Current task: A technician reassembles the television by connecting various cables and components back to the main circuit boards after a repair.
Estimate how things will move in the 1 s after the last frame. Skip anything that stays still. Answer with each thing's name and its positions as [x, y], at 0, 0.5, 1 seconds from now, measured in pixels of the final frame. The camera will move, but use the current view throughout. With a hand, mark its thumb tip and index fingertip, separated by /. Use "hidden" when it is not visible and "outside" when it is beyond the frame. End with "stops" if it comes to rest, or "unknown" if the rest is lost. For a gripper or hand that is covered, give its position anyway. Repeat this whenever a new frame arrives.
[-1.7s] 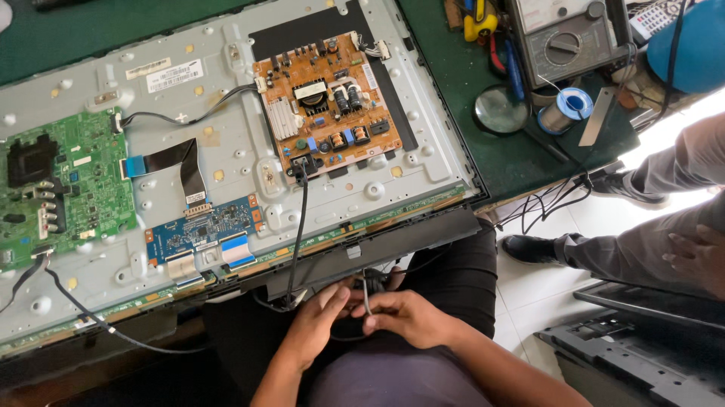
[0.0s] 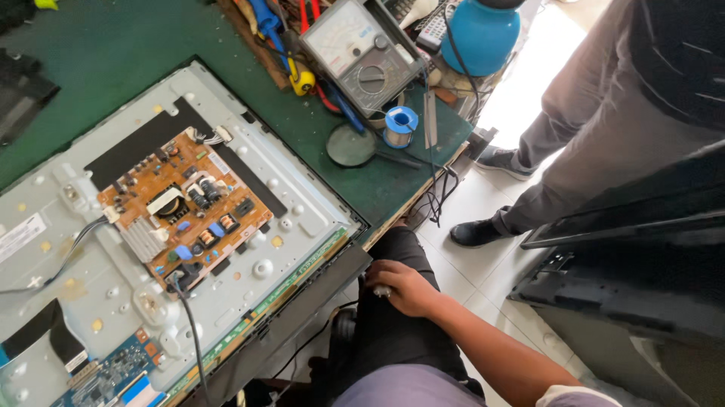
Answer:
right hand: [373, 298]/[367, 294] [378, 278]/[372, 273] [376, 274]/[367, 265]

